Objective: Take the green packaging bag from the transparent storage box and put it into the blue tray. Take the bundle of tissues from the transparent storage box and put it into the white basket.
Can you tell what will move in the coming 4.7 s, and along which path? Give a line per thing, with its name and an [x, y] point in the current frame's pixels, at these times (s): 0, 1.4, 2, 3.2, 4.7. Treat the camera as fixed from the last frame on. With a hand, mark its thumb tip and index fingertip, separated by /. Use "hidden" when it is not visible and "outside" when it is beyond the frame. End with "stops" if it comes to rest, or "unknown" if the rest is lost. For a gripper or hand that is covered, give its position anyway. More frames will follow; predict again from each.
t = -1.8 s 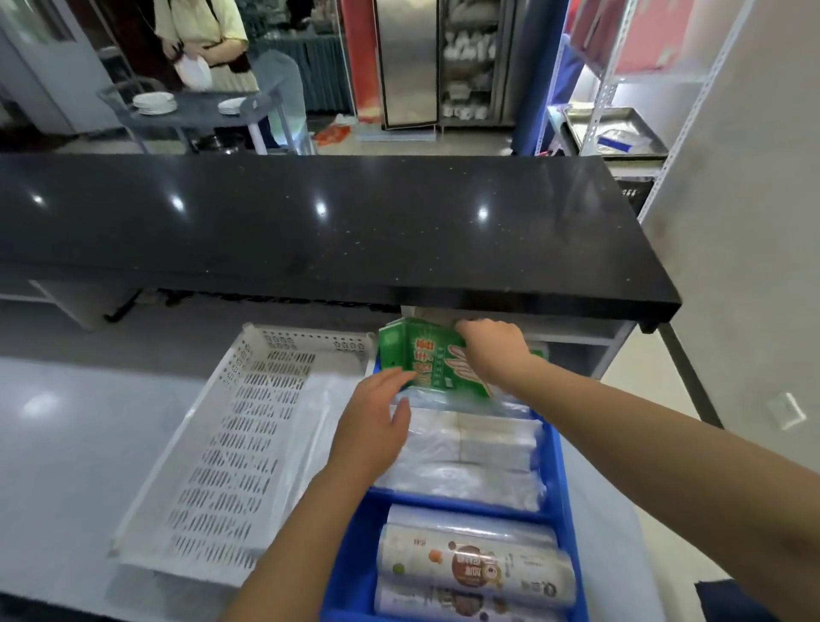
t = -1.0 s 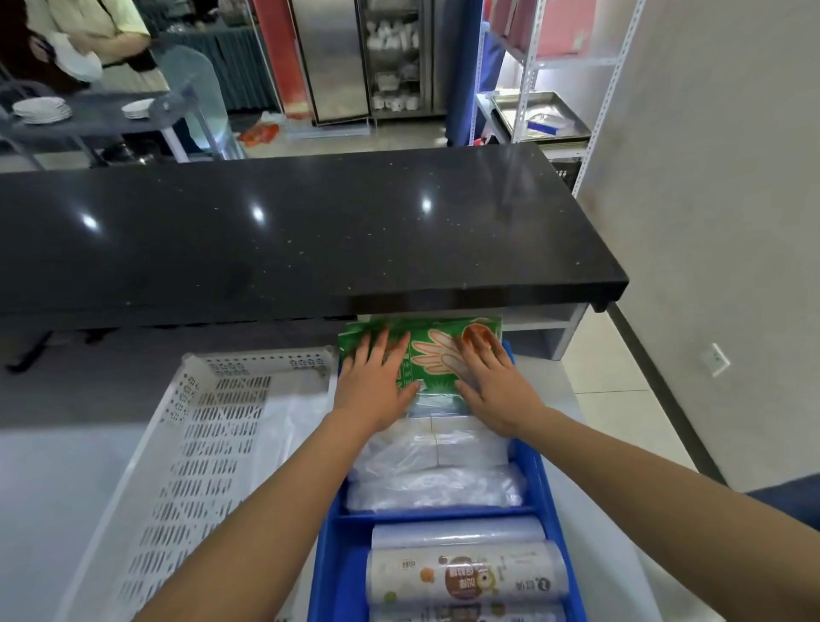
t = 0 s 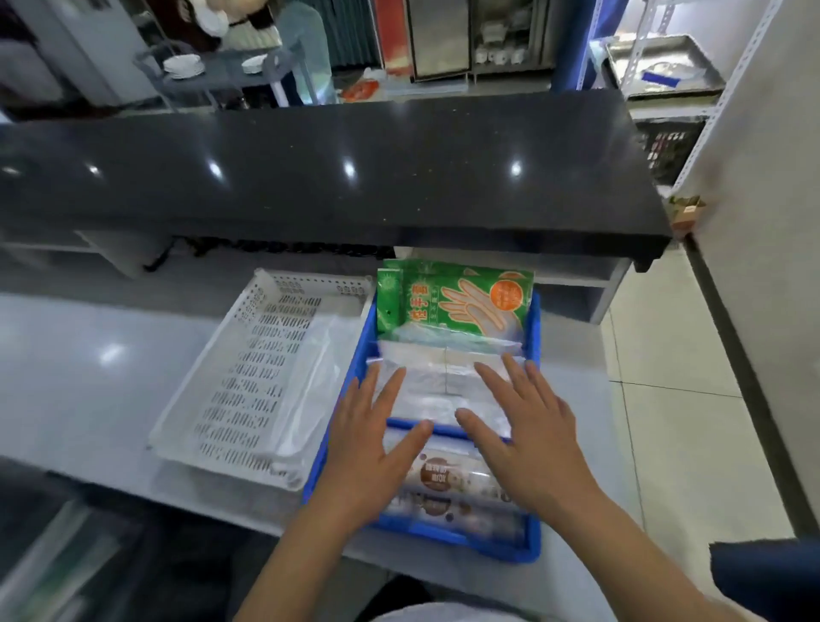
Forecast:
wide white bundle with rubber band: hidden [78, 609] [78, 609] [48, 610] [20, 541]
left hand: [427, 416]/[399, 359] outside outside outside [18, 595]/[28, 562]
right hand: [470, 403]/[478, 354] outside outside outside outside

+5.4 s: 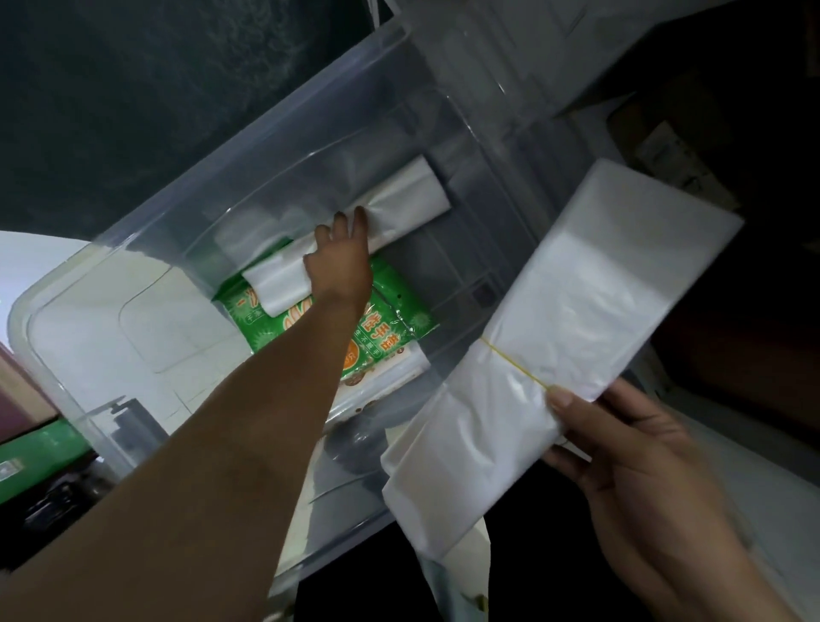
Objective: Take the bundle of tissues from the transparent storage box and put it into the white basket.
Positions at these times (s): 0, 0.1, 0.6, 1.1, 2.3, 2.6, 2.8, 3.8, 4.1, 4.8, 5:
wide white bundle with rubber band: [541, 346] [542, 347] [551, 418] hidden hidden hidden hidden outside outside hidden hidden
narrow white bundle with rubber band: [351, 236] [349, 235] [353, 223] hidden outside outside outside outside outside outside hidden
left hand: [351, 263]/[353, 209] [346, 260]/[353, 210] [311, 297]/[323, 262] unknown
right hand: [554, 406]/[537, 365] [557, 408]/[540, 367] [576, 453]/[566, 408] unknown

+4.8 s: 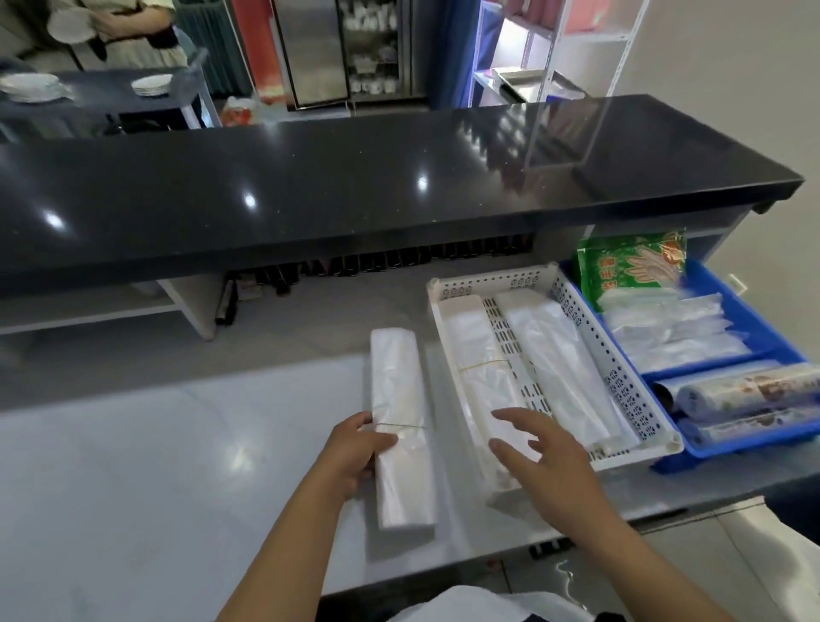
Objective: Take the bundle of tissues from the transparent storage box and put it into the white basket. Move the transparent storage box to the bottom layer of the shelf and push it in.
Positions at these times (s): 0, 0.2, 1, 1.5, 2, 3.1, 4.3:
narrow white bundle with rubber band: [402, 426] [403, 392] [550, 370] [505, 367] [505, 364] hidden hidden
left hand: [396, 441]/[390, 417] [397, 405]/[387, 377] [473, 389]/[439, 358] [470, 402]/[466, 370] [471, 403]/[463, 372] outside outside
right hand: [493, 443]/[491, 414] [512, 415]/[512, 386] [545, 369]/[541, 343] [503, 380]/[499, 341] [495, 386]/[486, 361] outside outside

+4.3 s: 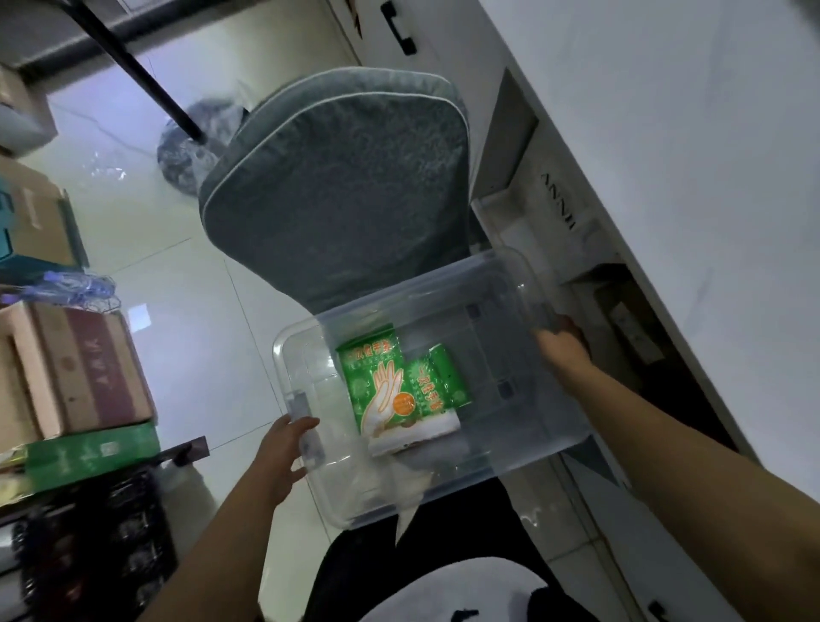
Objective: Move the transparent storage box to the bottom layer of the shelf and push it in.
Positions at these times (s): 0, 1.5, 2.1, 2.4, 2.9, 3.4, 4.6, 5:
transparent storage box: [429, 385] outside outside outside outside outside outside outside
left hand: [319, 425]/[311, 418] outside outside outside outside outside outside outside
right hand: [531, 324]/[538, 323] outside outside outside outside unknown

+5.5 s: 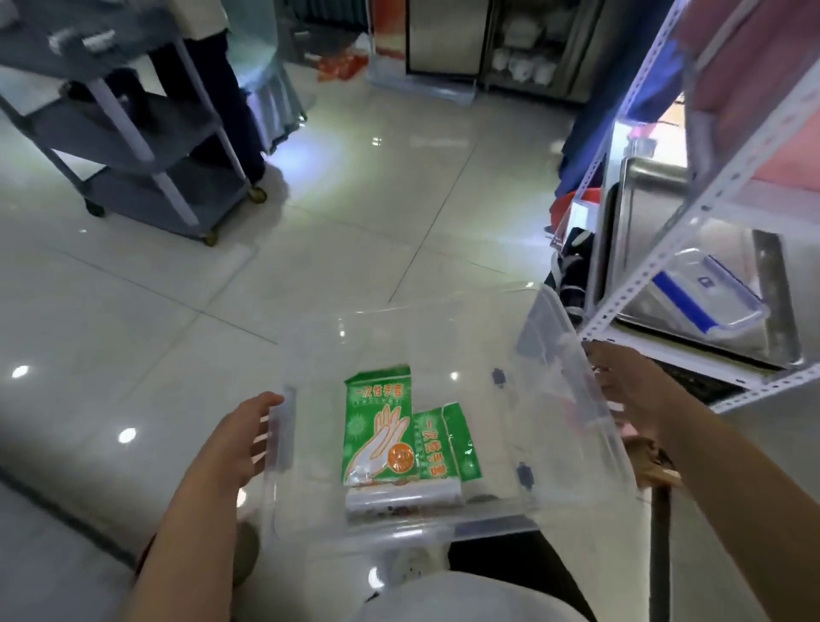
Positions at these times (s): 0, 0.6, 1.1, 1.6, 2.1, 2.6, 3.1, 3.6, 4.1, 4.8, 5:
transparent storage box: [438, 421] [415, 219] [423, 127] [492, 81] [527, 97] [503, 135] [474, 214] [495, 243] stops
left hand: [284, 405]/[282, 415] [307, 180]/[308, 188] [347, 91]/[347, 101] [444, 33]/[442, 40] [511, 46]/[507, 53] [523, 99]/[523, 106] [497, 179]/[498, 185] [514, 211]/[517, 213] [518, 211]/[522, 213] [561, 216]/[567, 218] [555, 205]/[565, 208]
right hand: [577, 353]/[572, 362] [502, 153]/[502, 170] [497, 73]/[496, 86] [560, 66]/[555, 73] [578, 93]/[572, 113] [499, 134]/[498, 139] [467, 225]/[465, 232] [491, 262]/[489, 274] [490, 275]/[494, 283] [489, 260]/[495, 272] [494, 250]/[501, 261]

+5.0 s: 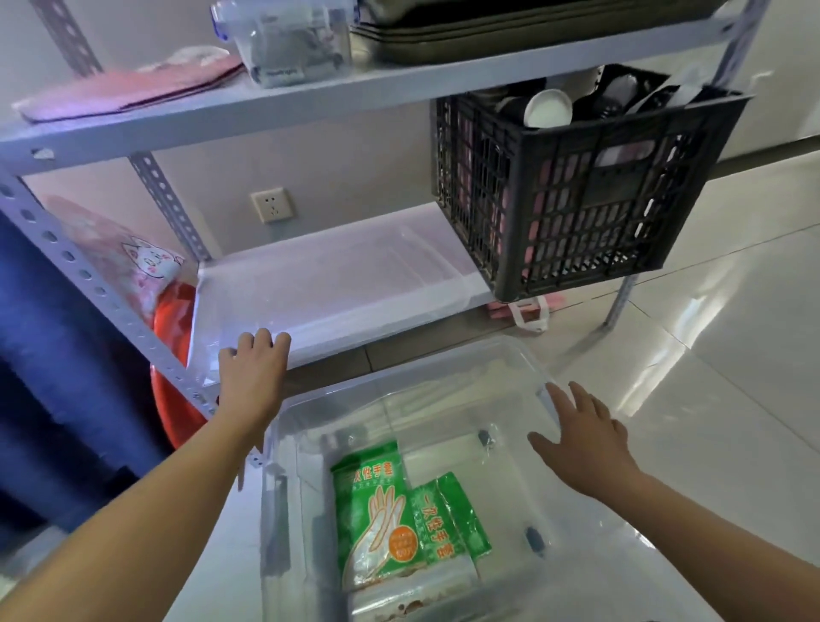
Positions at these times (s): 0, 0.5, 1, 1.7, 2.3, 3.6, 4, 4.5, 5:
transparent box lid: [343, 285] [353, 265] [351, 331] [435, 466] [430, 475] [427, 477] [426, 484] [420, 489] [431, 486]
left hand: [259, 387]/[273, 352] [157, 248]/[196, 187] [68, 179]/[70, 100] [271, 491]/[250, 456] [291, 505]/[280, 486] [286, 511]/[277, 502] [287, 510]/[278, 501] [284, 517]/[274, 506] [281, 599]/[283, 571]
right hand: [529, 429]/[552, 381] [529, 357]/[571, 300] [586, 359]/[580, 352] [577, 456]/[583, 424] [562, 422]/[563, 408] [565, 421]/[567, 413] [564, 423]/[568, 411] [560, 421]/[562, 411] [601, 503]/[603, 491]

